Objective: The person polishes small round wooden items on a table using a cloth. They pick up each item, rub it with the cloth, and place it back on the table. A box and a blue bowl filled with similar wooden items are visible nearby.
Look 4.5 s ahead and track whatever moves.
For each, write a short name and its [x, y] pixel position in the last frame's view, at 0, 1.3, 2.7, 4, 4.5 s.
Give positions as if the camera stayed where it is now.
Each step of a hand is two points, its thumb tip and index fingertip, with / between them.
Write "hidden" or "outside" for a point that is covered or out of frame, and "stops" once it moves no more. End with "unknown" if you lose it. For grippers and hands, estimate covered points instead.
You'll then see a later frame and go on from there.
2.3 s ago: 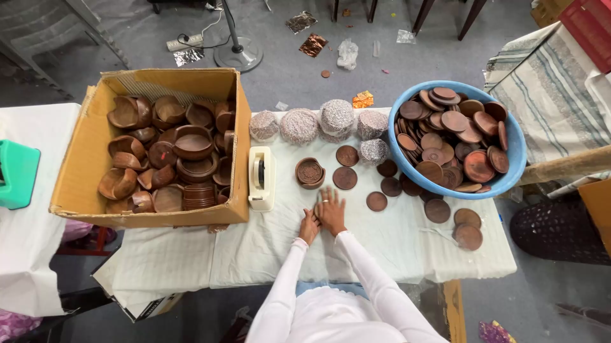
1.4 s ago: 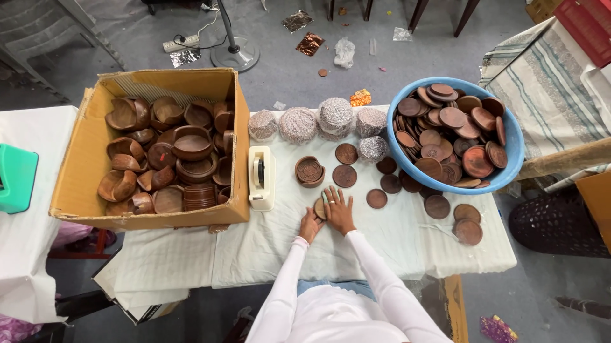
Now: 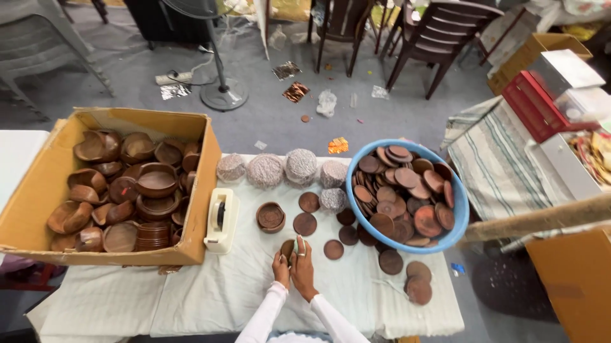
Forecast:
light brown wooden coaster: [290, 251] [275, 242] [278, 247] [266, 247] [273, 237]
small green cloth: [298, 246] [280, 236] [287, 245] [273, 247] [284, 240]
left hand: [283, 251]/[283, 244] [266, 225]/[274, 229] [269, 232]/[276, 234] [259, 236]/[266, 237] [270, 226]/[272, 228]
right hand: [293, 252]/[299, 235] [282, 229]/[281, 223] [288, 240]/[287, 232] [275, 243]/[274, 234] [285, 235]/[287, 226]

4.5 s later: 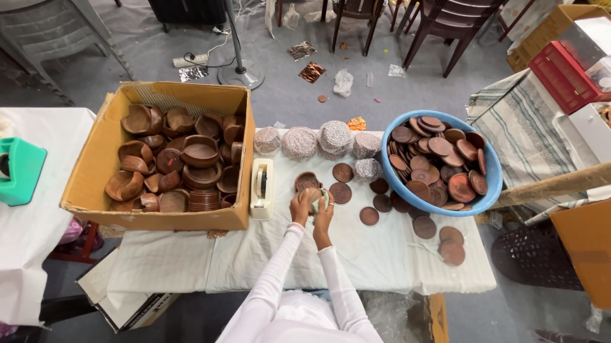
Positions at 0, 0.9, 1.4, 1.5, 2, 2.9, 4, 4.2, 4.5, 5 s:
light brown wooden coaster: [310, 199] [319, 207] [317, 211] [313, 209] [313, 213] [316, 203] [316, 208] [321, 218] [315, 203] [329, 214]
left hand: [306, 189]/[307, 192] [318, 195]/[322, 199] [313, 196]/[319, 202] [308, 196]/[316, 203] [310, 200]/[316, 206] [308, 192]/[310, 196] [310, 196]/[314, 201] [317, 201]/[317, 212] [305, 190]/[309, 193] [328, 205]/[334, 217]
right hand: [324, 196]/[324, 188] [328, 193]/[322, 189] [325, 189]/[317, 182] [324, 192]/[317, 183] [326, 197]/[321, 190] [327, 196]/[327, 187] [325, 195]/[323, 188] [319, 202]/[313, 200] [325, 194]/[323, 187] [329, 199]/[322, 197]

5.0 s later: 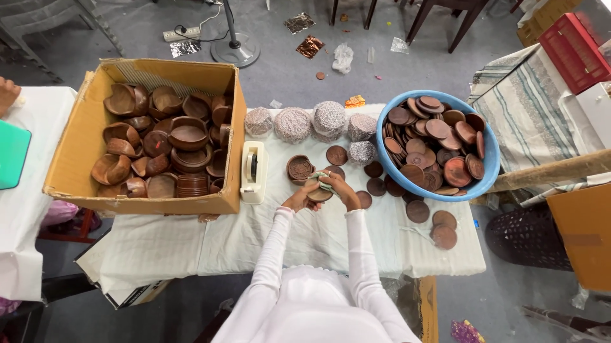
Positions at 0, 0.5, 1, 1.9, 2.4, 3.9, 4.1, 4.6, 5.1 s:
light brown wooden coaster: [319, 191] [302, 181] [314, 200] [303, 184] [308, 196] [294, 171] [305, 175] [310, 204] [305, 184]
small green cloth: [321, 181] [312, 189] [308, 186] [320, 184] [307, 186] [300, 193] [309, 188] [318, 202] [305, 200]
left hand: [317, 182]/[324, 195] [297, 174]/[302, 179] [312, 186]/[314, 195] [309, 182]/[311, 185] [316, 202]/[313, 203] [282, 164]/[286, 163] [298, 171]/[300, 174] [309, 189]/[309, 199] [298, 178]/[302, 183]
right hand: [319, 177]/[312, 175] [312, 185]/[319, 175] [309, 176]/[297, 178] [317, 176]/[314, 169] [308, 176]/[303, 174] [309, 179]/[306, 178] [323, 174]/[319, 174] [313, 184]/[312, 185] [310, 188]/[316, 173]

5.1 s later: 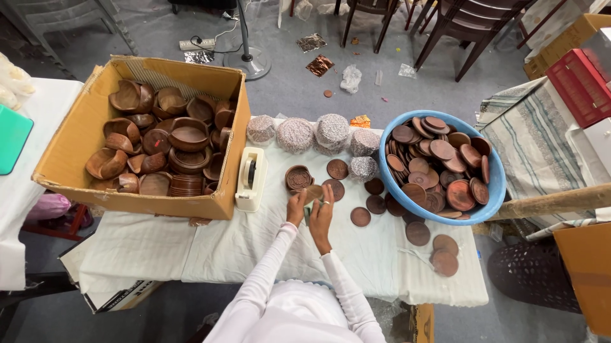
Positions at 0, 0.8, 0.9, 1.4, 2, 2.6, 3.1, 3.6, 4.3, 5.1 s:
light brown wooden coaster: [312, 194] [309, 193] [311, 193] [320, 208] [315, 199] [315, 201] [304, 205] [311, 220] [303, 201] [302, 195]
small green cloth: [311, 210] [313, 205] [313, 207] [330, 215] [318, 212] [319, 209] [312, 216] [315, 215] [312, 215] [311, 198]
left hand: [305, 189]/[308, 194] [297, 188]/[295, 187] [301, 189]/[300, 189] [317, 208]/[313, 222] [312, 196]/[311, 213] [307, 194]/[309, 204] [298, 191]/[299, 199] [310, 200]/[314, 204] [294, 192]/[301, 196] [303, 196]/[300, 192]
right hand: [317, 198]/[325, 184] [311, 201]/[321, 192] [316, 199]/[323, 191] [326, 199]/[323, 199] [327, 198]/[325, 196] [324, 199]/[327, 194] [312, 203]/[315, 199] [316, 201]/[315, 201] [312, 202]/[315, 193] [307, 200]/[315, 185]

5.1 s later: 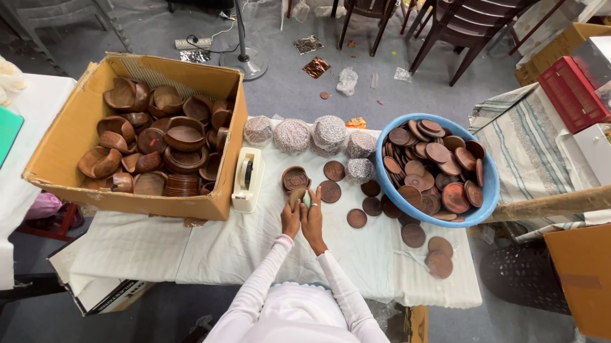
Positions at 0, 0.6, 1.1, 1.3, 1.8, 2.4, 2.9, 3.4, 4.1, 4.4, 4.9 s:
light brown wooden coaster: [297, 197] [301, 211] [304, 218] [294, 205] [295, 211] [298, 210] [304, 221] [296, 205] [303, 214] [296, 214] [308, 216]
small green cloth: [306, 200] [310, 208] [309, 211] [304, 208] [305, 207] [309, 204] [311, 210] [312, 210] [314, 208] [308, 210] [319, 207]
left hand: [298, 198]/[295, 194] [301, 204]/[301, 205] [300, 204]/[302, 205] [284, 196]/[287, 196] [289, 197]/[291, 198] [293, 196]/[299, 205] [306, 218]/[308, 218] [302, 207]/[302, 207] [303, 211]/[305, 210] [293, 201]/[300, 207] [308, 211]/[310, 209]
right hand: [302, 202]/[310, 187] [305, 207]/[315, 192] [311, 200]/[309, 197] [305, 205]/[309, 195] [309, 199]/[307, 193] [308, 203]/[306, 194] [309, 204]/[305, 201] [304, 208]/[309, 194] [312, 204]/[312, 194] [309, 206]/[306, 198] [320, 205]/[321, 192]

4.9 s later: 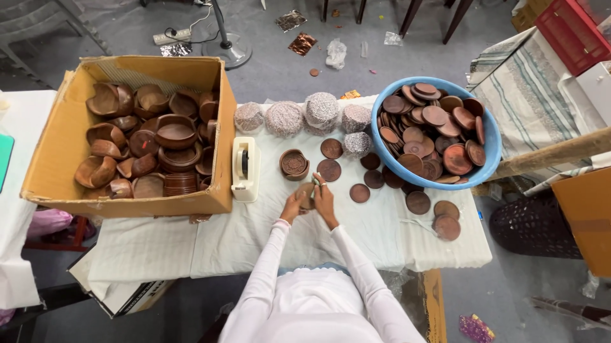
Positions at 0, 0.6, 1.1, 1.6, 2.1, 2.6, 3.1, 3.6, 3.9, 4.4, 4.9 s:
small green cloth: [316, 186] [303, 194] [313, 190] [305, 192] [312, 190] [312, 197] [310, 193] [311, 191] [311, 192] [311, 203] [304, 194]
left hand: [305, 191]/[308, 189] [303, 192]/[309, 195] [301, 201]/[305, 195] [301, 200]/[305, 194] [304, 202]/[304, 193] [298, 200]/[300, 192] stops
right hand: [316, 184]/[316, 170] [304, 204]/[300, 194] [313, 194]/[311, 186] [304, 197]/[303, 191] [315, 191]/[308, 185] [317, 205]/[308, 196] [309, 200]/[307, 188] [305, 201]/[305, 186] [307, 200]/[308, 186] [304, 216]/[307, 200] [299, 204]/[302, 186]

